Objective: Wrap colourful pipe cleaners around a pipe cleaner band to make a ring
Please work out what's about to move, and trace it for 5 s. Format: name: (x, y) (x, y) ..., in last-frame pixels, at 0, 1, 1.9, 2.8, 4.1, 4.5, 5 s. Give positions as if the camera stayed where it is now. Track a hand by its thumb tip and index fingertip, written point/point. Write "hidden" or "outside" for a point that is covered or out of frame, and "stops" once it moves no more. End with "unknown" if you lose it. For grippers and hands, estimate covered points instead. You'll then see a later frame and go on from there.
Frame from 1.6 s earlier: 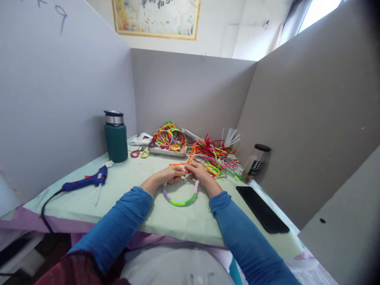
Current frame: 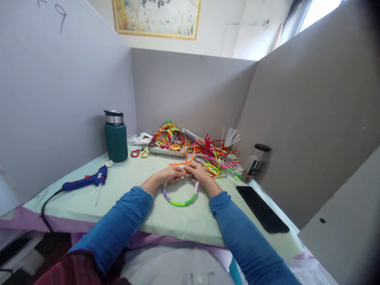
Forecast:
green, purple and pink pipe cleaner band: (180, 204) (180, 204) (180, 203) (180, 202) (180, 194) stops
left hand: (189, 175)/(181, 176) (190, 175)/(182, 176) (187, 173)/(182, 175) (184, 172)/(183, 174) (180, 167)/(179, 169) stops
right hand: (184, 167)/(186, 171) (183, 168)/(186, 172) (184, 165)/(186, 169) (185, 165)/(187, 168) (183, 167)/(184, 167) (184, 166)/(183, 167) (190, 161)/(189, 164)

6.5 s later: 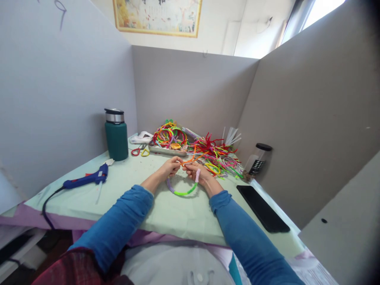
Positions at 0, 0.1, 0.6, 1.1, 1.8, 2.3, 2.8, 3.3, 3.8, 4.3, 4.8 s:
green, purple and pink pipe cleaner band: (182, 194) (182, 194) (180, 194) (179, 195) (180, 199) (183, 199) (184, 197) (182, 197) (180, 202) stops
left hand: (182, 166)/(182, 163) (182, 166)/(182, 163) (183, 165)/(180, 167) (181, 166)/(182, 168) (186, 167)/(184, 168) (186, 170)/(186, 168) (186, 167)/(183, 169) (187, 167)/(186, 170) (188, 170)/(187, 174) (187, 171)/(185, 173) (186, 171)/(183, 172)

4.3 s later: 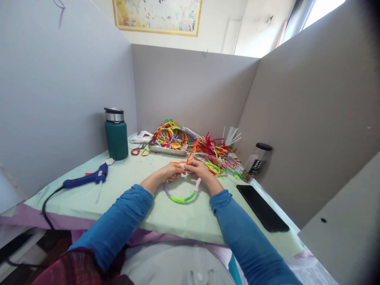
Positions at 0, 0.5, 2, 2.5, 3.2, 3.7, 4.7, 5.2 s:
orange pipe cleaner: (189, 159) (191, 158) (183, 172) (183, 174) (182, 172) (182, 167) (188, 162) (189, 157)

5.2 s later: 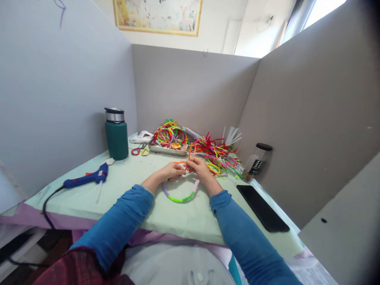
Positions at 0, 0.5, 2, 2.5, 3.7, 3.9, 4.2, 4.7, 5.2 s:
green, purple and pink pipe cleaner band: (179, 201) (179, 200) (179, 194) stops
orange pipe cleaner: (189, 158) (187, 157) (185, 159) (185, 163) (181, 173) (180, 173) (181, 169) (184, 172) (185, 163)
left hand: (188, 172)/(185, 176) (189, 172)/(181, 173) (186, 164)/(179, 168) stops
right hand: (187, 162)/(187, 164) (184, 164)/(186, 167) (180, 169)/(181, 168) (182, 170)/(181, 164) (187, 159)/(181, 165) (188, 159)/(179, 167) (188, 158)/(179, 166) (187, 159)/(181, 164) (186, 165)/(181, 162)

